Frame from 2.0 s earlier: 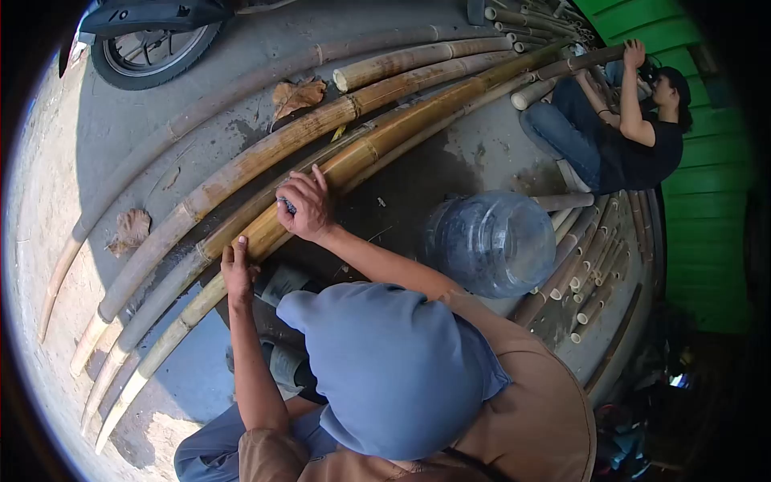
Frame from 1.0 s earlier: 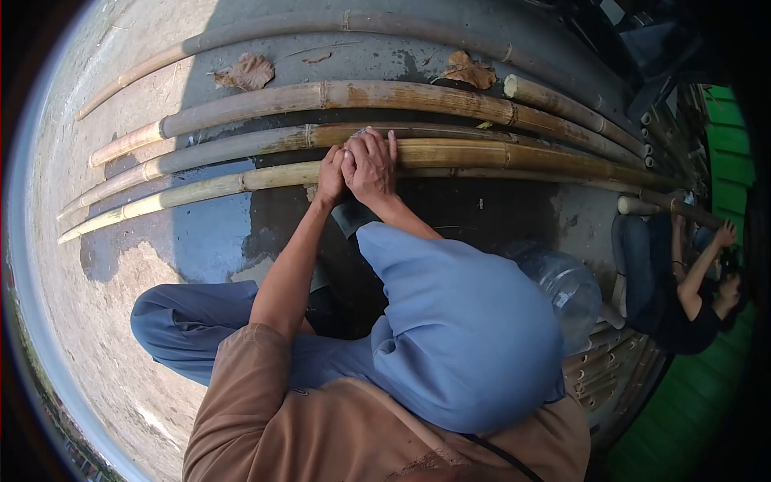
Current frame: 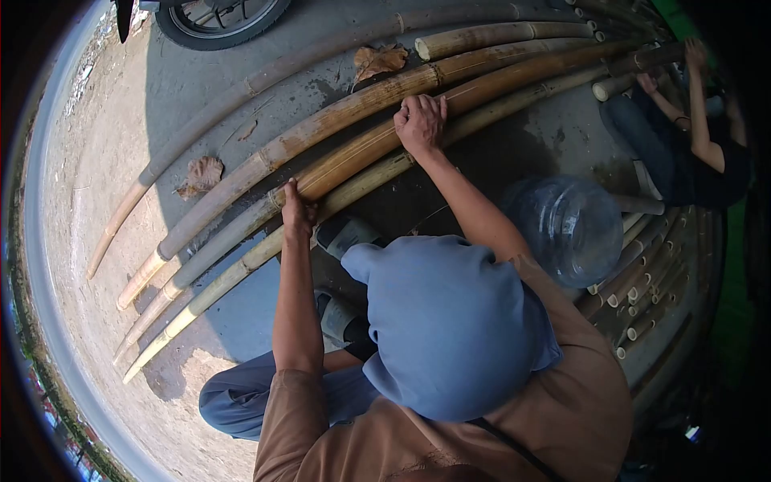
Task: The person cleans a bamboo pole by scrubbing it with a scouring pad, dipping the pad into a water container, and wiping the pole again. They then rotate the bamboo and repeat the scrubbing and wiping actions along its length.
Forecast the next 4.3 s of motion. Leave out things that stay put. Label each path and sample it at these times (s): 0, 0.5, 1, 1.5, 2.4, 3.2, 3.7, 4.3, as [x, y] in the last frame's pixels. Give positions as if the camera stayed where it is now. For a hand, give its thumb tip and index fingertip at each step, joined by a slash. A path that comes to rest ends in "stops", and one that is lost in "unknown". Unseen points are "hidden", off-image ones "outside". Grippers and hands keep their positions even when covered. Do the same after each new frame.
wet golden-brown bamboo pole: [458, 101] [438, 121] [419, 127] [438, 117] [377, 151] [320, 228] [384, 154] [406, 131]
blue-grey scouring pad: [407, 108] [350, 157] [308, 197] [324, 191] hidden hidden [431, 104] [476, 84]
left hand: [290, 177]/[305, 191] [299, 189]/[298, 201] [301, 188]/[304, 191] [298, 186]/[301, 183] [250, 225]/[258, 229] [227, 276]/[237, 276] [232, 268]/[231, 256] [206, 294]/[208, 277]
right hand: [403, 107]/[407, 106] [344, 166]/[347, 147] [305, 197]/[303, 184] [320, 191]/[319, 180] [438, 169]/[434, 168] [333, 292]/[331, 281] [424, 104]/[428, 94] [468, 82]/[475, 77]

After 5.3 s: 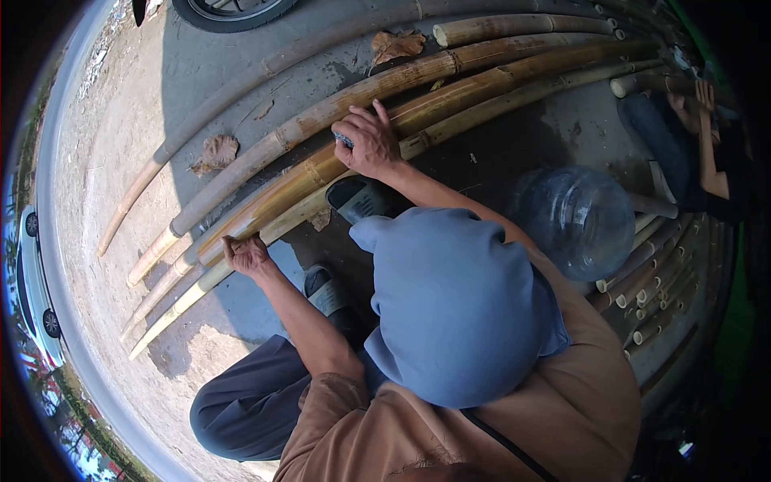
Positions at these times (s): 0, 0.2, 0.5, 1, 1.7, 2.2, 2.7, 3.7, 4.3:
wet golden-brown bamboo pole: [416, 116] [410, 117] [416, 113] [398, 125] [374, 138] [399, 136] [313, 157] [271, 191] [411, 101]
blue-grey scouring pad: [343, 140] [463, 80] [331, 151] [431, 96] [391, 105] [471, 83] [310, 134] [335, 119] [446, 94]
left hand: [219, 238]/[220, 231] [220, 245]/[219, 233] [217, 243]/[217, 231] [211, 246]/[212, 229] [208, 240]/[211, 225] [221, 235]/[226, 228] [177, 256]/[182, 211] [185, 242]/[185, 237] [176, 248]/[180, 228]
right hand: [340, 141]/[337, 129] [456, 80]/[459, 73] [326, 158]/[324, 142] [424, 95]/[430, 85] [386, 105]/[389, 97] [457, 84]/[462, 76] [265, 132]/[280, 113] [301, 112]/[315, 104] [410, 72]/[417, 68]

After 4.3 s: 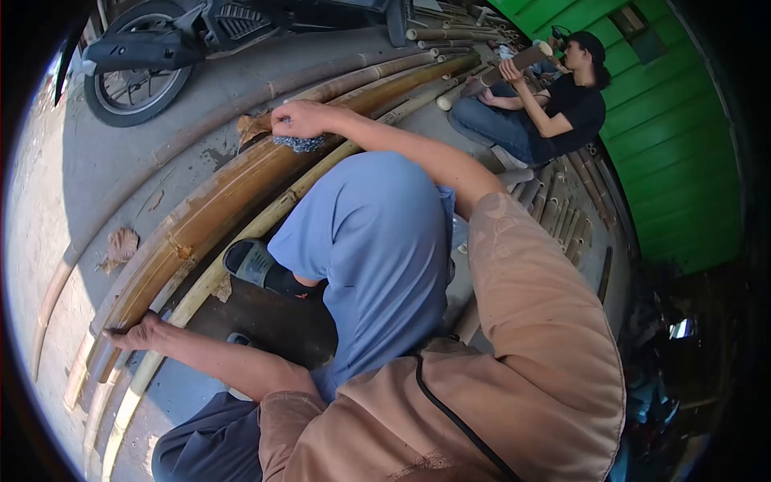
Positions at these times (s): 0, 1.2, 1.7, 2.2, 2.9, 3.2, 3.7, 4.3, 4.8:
wet golden-brown bamboo pole: [275, 163] [286, 146] [248, 188] [258, 170] [243, 188] [251, 182] [257, 182] [260, 181] [283, 163]
blue-grey scouring pad: [299, 142] [328, 117] [281, 148] [224, 202] [256, 153] [266, 147] [327, 115] [324, 118] [236, 187]
left hand: [105, 328]/[103, 313] [131, 285]/[130, 284] [121, 301]/[121, 300] [112, 326]/[114, 325] [123, 324]/[121, 316] [125, 320]/[120, 303] [121, 322]/[118, 308] [110, 332]/[108, 320] [119, 311]/[122, 309]
right hand: [272, 131]/[276, 129] [320, 119]/[329, 110] [277, 152]/[279, 139] [220, 212]/[216, 191] [252, 156]/[253, 143] [262, 149]/[263, 138] [321, 112]/[325, 104] [317, 117]/[322, 108] [231, 193]/[229, 176]

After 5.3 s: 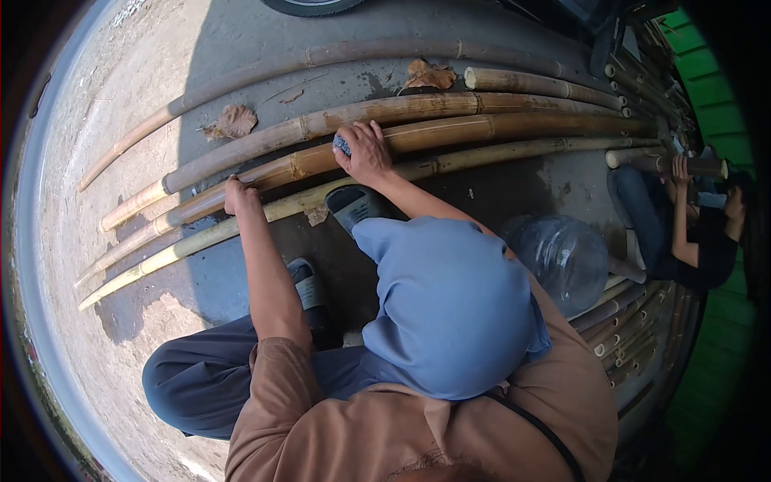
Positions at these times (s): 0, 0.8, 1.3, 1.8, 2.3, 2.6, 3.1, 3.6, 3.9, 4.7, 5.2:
wet golden-brown bamboo pole: [416, 136] [412, 134] [394, 131] [406, 128] [411, 127] [404, 127] [425, 124] [417, 135] [423, 132] [419, 132] [390, 138]
blue-grey scouring pad: [342, 146] [342, 140] [466, 108] [325, 133] [464, 101] [298, 146] [372, 118] [478, 111] [351, 143] [320, 154] [414, 116]
left hand: [232, 172]/[234, 185] [234, 167]/[230, 201] [251, 153]/[215, 158] [282, 175]/[274, 145] [280, 177]/[274, 148] [281, 180]/[284, 144] [288, 174]/[287, 147] [294, 185]/[290, 157] [294, 177]/[297, 150] [286, 155]/[280, 152] [284, 147]/[277, 152]
right hand: [337, 150]/[343, 133] [339, 144]/[343, 128] [458, 104]/[466, 94] [319, 136]/[325, 122] [454, 101]/[465, 94] [298, 150]/[299, 134] [367, 120]/[374, 107] [472, 110]/[484, 103] [344, 146]/[351, 131] [321, 154]/[323, 138] [408, 117]/[417, 107]

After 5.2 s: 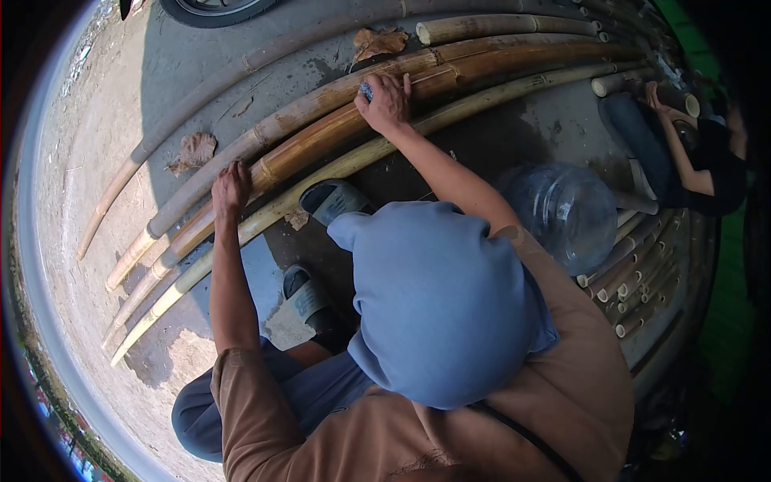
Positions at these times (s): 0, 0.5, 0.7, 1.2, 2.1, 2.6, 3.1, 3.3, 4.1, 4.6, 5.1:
wet golden-brown bamboo pole: [349, 120] [375, 103] [404, 89] [385, 97] [400, 73] [433, 58] [449, 67] [454, 67] [434, 81] [433, 83] [423, 92]
blue-grey scouring pad: [366, 92] [439, 64] [358, 100] [435, 67] [559, 128] hidden hidden hidden hidden hidden hidden
left hand: [243, 163]/[239, 169] [241, 161]/[238, 162] [242, 157]/[239, 161] [239, 153]/[238, 155] [235, 157]/[231, 155] [242, 147]/[237, 146] [303, 154]/[291, 126] [299, 147]/[294, 133] [312, 163]/[295, 126] [309, 160]/[296, 128] [290, 147]/[293, 129]
right hand: [360, 95]/[367, 82] [434, 63]/[443, 54] [351, 102]/[358, 87] [425, 69]/[435, 59] [552, 98]/[554, 89] [537, 232]/[535, 222] [536, 237]/[534, 224] [534, 240]/[532, 225] [494, 223]/[491, 214] [519, 223]/[512, 212] [577, 230]/[582, 217]

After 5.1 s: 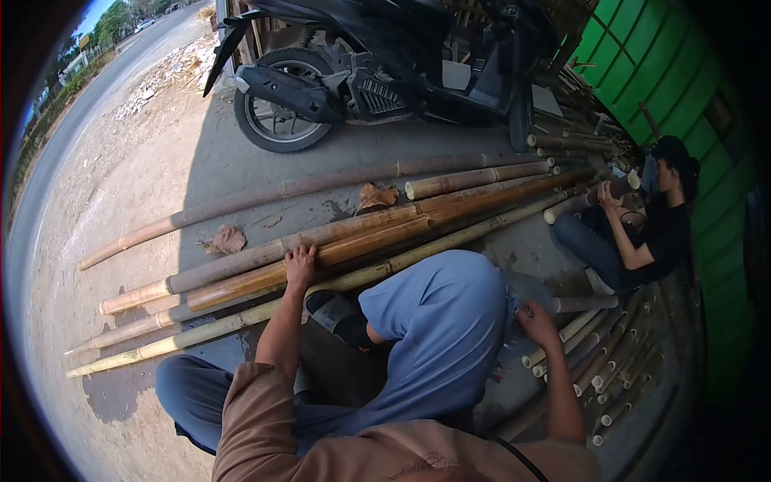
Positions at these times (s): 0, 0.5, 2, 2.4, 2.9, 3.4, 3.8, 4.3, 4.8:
wet golden-brown bamboo pole: [404, 233] [426, 212] [377, 243] [381, 247] [356, 259] [348, 261] [366, 256] [381, 254] [377, 252]
blue-grey scouring pad: hidden [518, 305] [403, 223] [401, 229] [370, 249] [304, 272] [418, 229] [347, 261] [337, 257]
left hand: [307, 259]/[311, 247] [309, 264]/[307, 237] [309, 281]/[302, 253] [306, 290]/[301, 264] [300, 295]/[294, 271] [266, 287]/[257, 279] [275, 281]/[267, 280] [241, 289]/[239, 296] [303, 285]/[288, 270]
right hand: [516, 313]/[521, 306] [513, 310]/[518, 307] [396, 223]/[407, 213] [398, 230]/[404, 221] [366, 252]/[370, 241] [300, 273]/[304, 263] [411, 229]/[416, 220] [343, 265]/[345, 253] [330, 262]/[337, 249]

